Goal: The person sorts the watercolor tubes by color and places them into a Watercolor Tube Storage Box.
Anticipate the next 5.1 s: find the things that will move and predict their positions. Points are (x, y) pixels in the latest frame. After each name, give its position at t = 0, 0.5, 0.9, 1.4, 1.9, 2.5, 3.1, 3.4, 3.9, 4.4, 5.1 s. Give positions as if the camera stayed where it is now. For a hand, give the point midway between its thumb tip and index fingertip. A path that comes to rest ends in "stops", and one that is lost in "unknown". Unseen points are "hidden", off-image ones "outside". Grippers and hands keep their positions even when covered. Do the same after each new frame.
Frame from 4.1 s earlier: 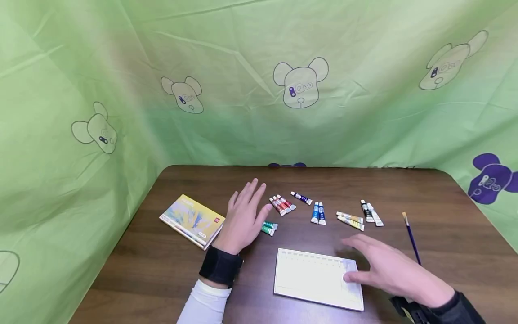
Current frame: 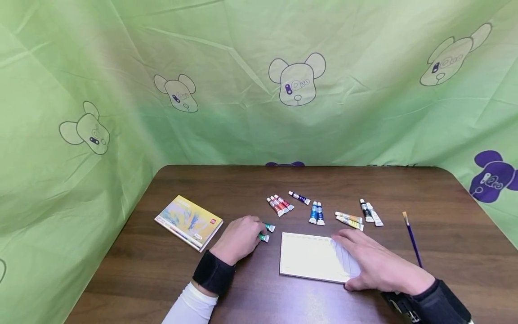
light green paint tube: (262, 237) (264, 236) (284, 247) (285, 254) (286, 256) (286, 253) stops
left hand: (267, 238) (268, 237) (290, 246) (292, 261) (296, 253) (292, 259) (296, 252) stops

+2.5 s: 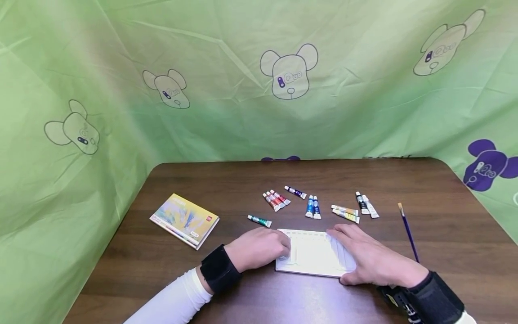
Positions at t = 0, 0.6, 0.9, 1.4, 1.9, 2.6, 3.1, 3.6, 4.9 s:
left hand: (289, 255) (292, 247) (292, 247) (291, 250) (292, 251) (292, 249) (267, 217) (264, 220) (263, 221)

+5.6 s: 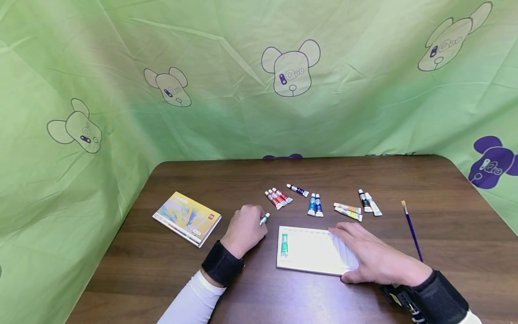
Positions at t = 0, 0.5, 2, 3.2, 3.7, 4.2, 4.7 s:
dark green paint tube: (263, 221) (289, 237) hidden (293, 243) stops
left hand: (267, 225) (294, 239) (295, 238) (299, 249) (298, 249) (295, 242) (298, 249)

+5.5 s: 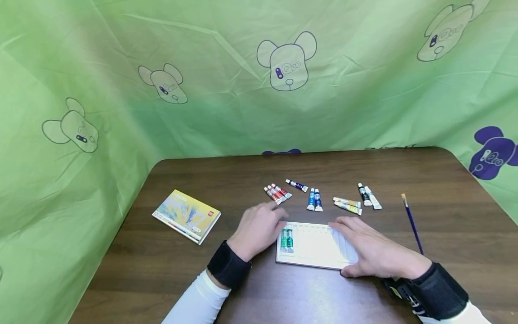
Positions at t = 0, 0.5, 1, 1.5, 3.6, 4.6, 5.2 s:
left hand: (291, 222) (279, 201) (284, 200) (280, 199) (276, 210) (303, 240) (305, 243)

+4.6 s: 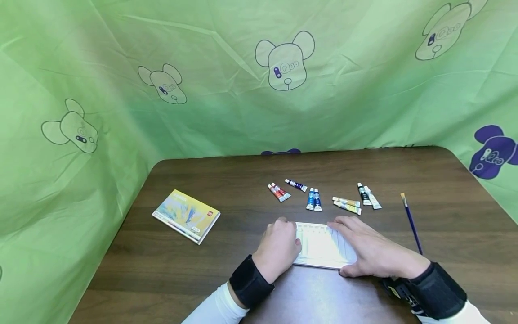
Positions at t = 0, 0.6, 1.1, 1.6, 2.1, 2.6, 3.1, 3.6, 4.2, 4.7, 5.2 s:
left hand: (301, 239) (303, 243) (303, 246) (301, 244) (303, 248) (301, 246) (303, 246) (296, 241) (305, 245) (302, 244) (295, 223)

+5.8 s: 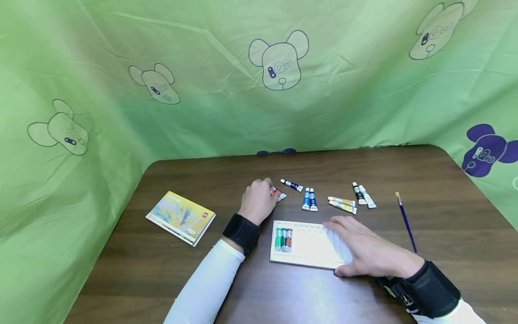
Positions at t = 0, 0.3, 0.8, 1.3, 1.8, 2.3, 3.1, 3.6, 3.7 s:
red paint tube: (274, 193) (276, 195) (270, 193) (263, 190) (267, 198) (295, 228) hidden hidden hidden
left hand: (280, 192) (279, 189) (268, 192) (265, 193) (271, 206) (300, 232) (304, 237) (299, 238) (300, 238)

